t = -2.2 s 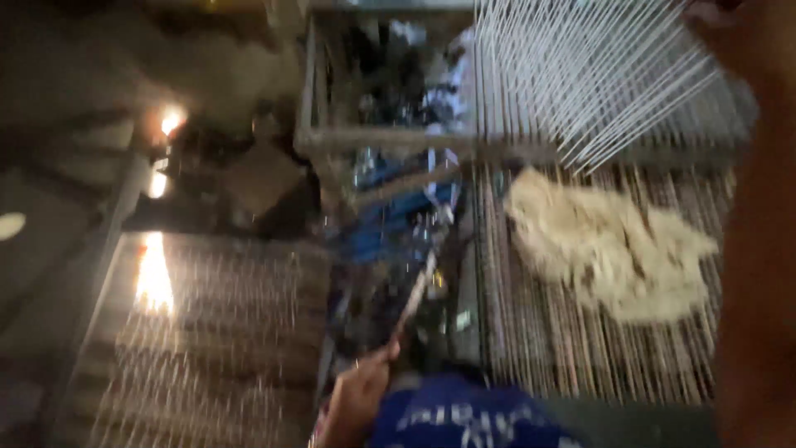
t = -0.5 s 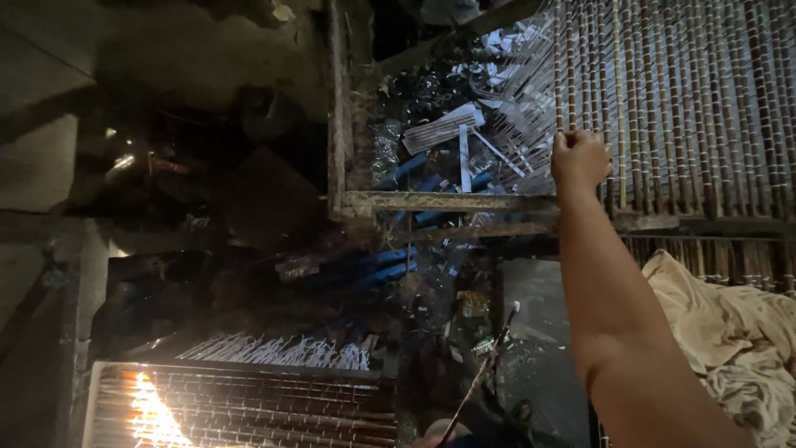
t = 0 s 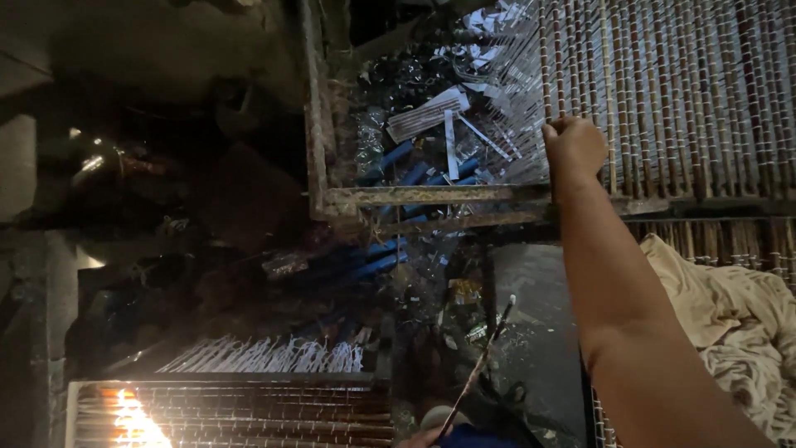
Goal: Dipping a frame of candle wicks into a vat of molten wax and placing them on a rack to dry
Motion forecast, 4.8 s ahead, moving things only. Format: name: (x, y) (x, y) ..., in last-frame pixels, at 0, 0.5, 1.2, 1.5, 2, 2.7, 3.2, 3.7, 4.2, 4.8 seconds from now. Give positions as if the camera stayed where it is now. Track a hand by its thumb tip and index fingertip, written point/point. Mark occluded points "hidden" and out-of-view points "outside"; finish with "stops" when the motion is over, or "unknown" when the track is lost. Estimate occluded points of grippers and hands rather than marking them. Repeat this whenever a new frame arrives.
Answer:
thin wax-coated stick: hidden (486, 366) outside outside outside outside outside outside outside outside
right hand: (545, 130)/(549, 131) (549, 127)/(558, 127) outside outside outside outside outside outside outside outside

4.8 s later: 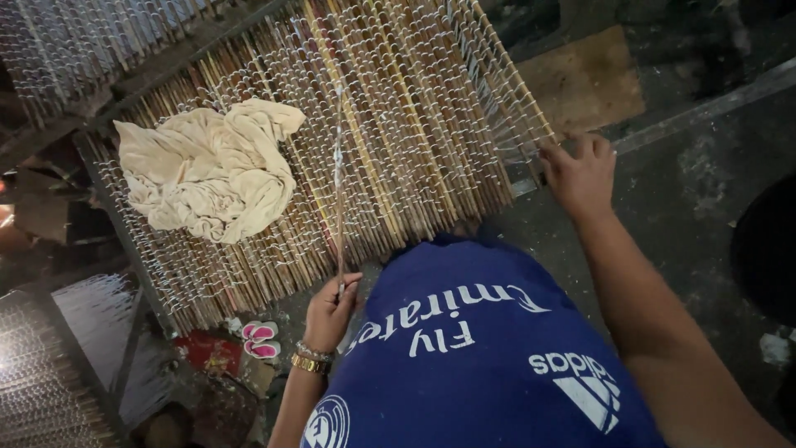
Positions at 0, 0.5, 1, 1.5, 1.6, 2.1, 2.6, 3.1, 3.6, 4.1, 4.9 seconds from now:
thin wax-coated stick: (340, 193) (337, 196) (336, 202) (329, 207) (334, 204) (309, 212) (170, 199) (95, 151) outside outside outside
bunch of wooden rods with hanging wicks: (504, 75) (501, 66) (493, 53) (492, 59) (498, 58) (485, 38) (513, 21) outside outside outside outside
left hand: (353, 288)/(360, 276) (353, 291)/(359, 278) (353, 295)/(361, 284) (350, 298)/(357, 287) (352, 297)/(359, 286) (337, 288)/(353, 283) (239, 268)/(269, 283) (179, 213)/(205, 188) (430, 344)/(497, 367) outside outside
right hand: (540, 159)/(542, 146) (531, 146)/(525, 137) (517, 126)/(508, 105) (532, 123)/(530, 116) (531, 136)/(529, 130) (505, 131)/(512, 127) (553, 123)/(558, 114) (795, 174)/outside outside outside outside

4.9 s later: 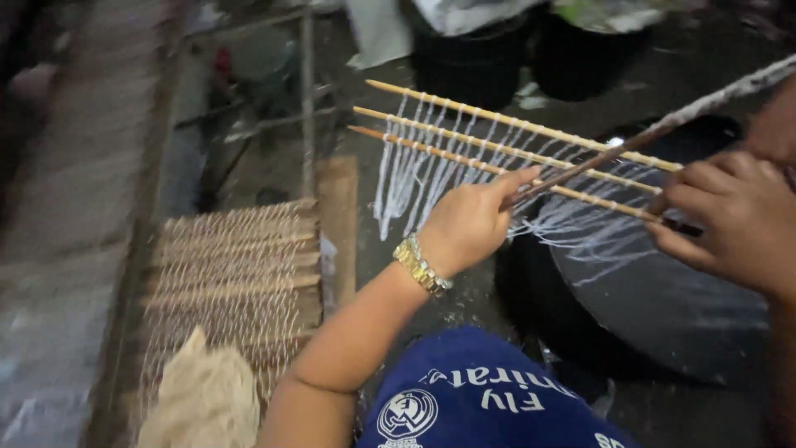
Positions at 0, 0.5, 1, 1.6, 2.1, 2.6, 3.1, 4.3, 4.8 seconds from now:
thin wax-coated stick: (647, 134) (739, 174) outside (462, 184) (419, 236) (455, 233) (496, 226) (583, 225) (480, 260)
bunch of wooden rods with hanging wicks: (522, 154) (579, 135) (690, 152) (700, 198) (614, 245) (729, 198) (702, 198) (677, 206) (683, 197)
left hand: (495, 205)/(531, 162) (547, 199)/(600, 166) (617, 258)/(691, 229) (441, 245)/(454, 233) (404, 293)/(416, 286) (434, 281)/(440, 290) (457, 276)/(464, 276) (528, 247)/(526, 243) unknown
right hand: (649, 225)/(666, 210) (658, 244)/(674, 235) (764, 306)/(786, 300) (744, 322)/(748, 329) (627, 333)/(643, 334) (765, 299)/(779, 294) (742, 304)/(753, 300) (707, 308)/(723, 302) (690, 296)/(700, 298)

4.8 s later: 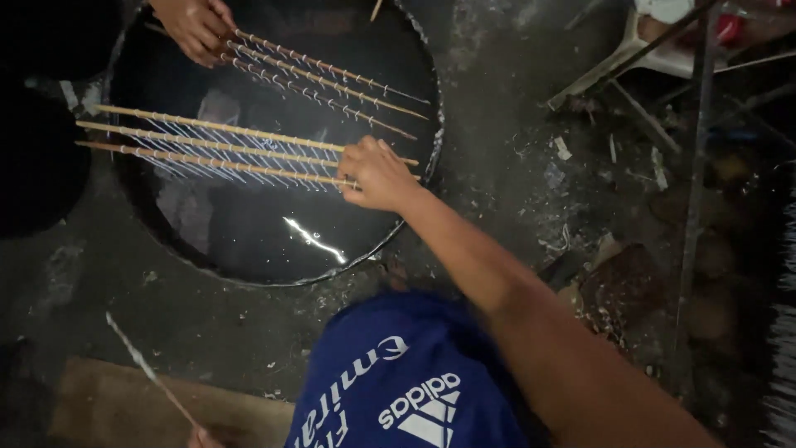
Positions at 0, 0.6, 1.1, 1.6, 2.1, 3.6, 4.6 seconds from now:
thin wax-coated stick: (237, 352) (249, 419) (248, 415) (231, 419) (161, 381) (323, 220) (205, 278)
bunch of wooden rods with hanging wicks: (230, 146) (251, 152) (255, 151) (255, 145) (254, 151) (122, 7) outside
right hand: (343, 189)/(348, 182) (348, 188)/(354, 187) (352, 184)/(350, 178) (354, 181)/(352, 172) (352, 175)/(349, 163) (329, 79)/(322, 50) (325, 26)/outside

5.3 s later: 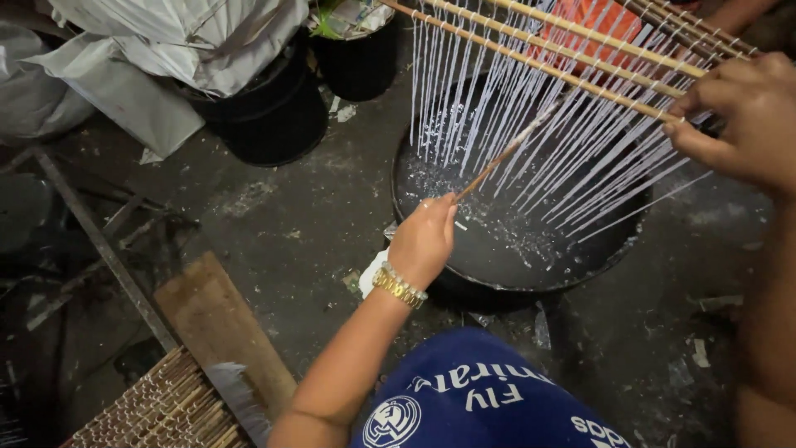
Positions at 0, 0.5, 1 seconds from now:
thin wax-coated stick: (507, 152) (479, 222) (447, 222)
bunch of wooden rods with hanging wicks: (566, 50) (603, 42) (613, 37)
left hand: (451, 211)/(452, 195) (443, 254)/(441, 267) (408, 263)/(408, 269)
right hand: (669, 125)/(682, 118) (694, 117)/(705, 93) (706, 113)/(715, 94)

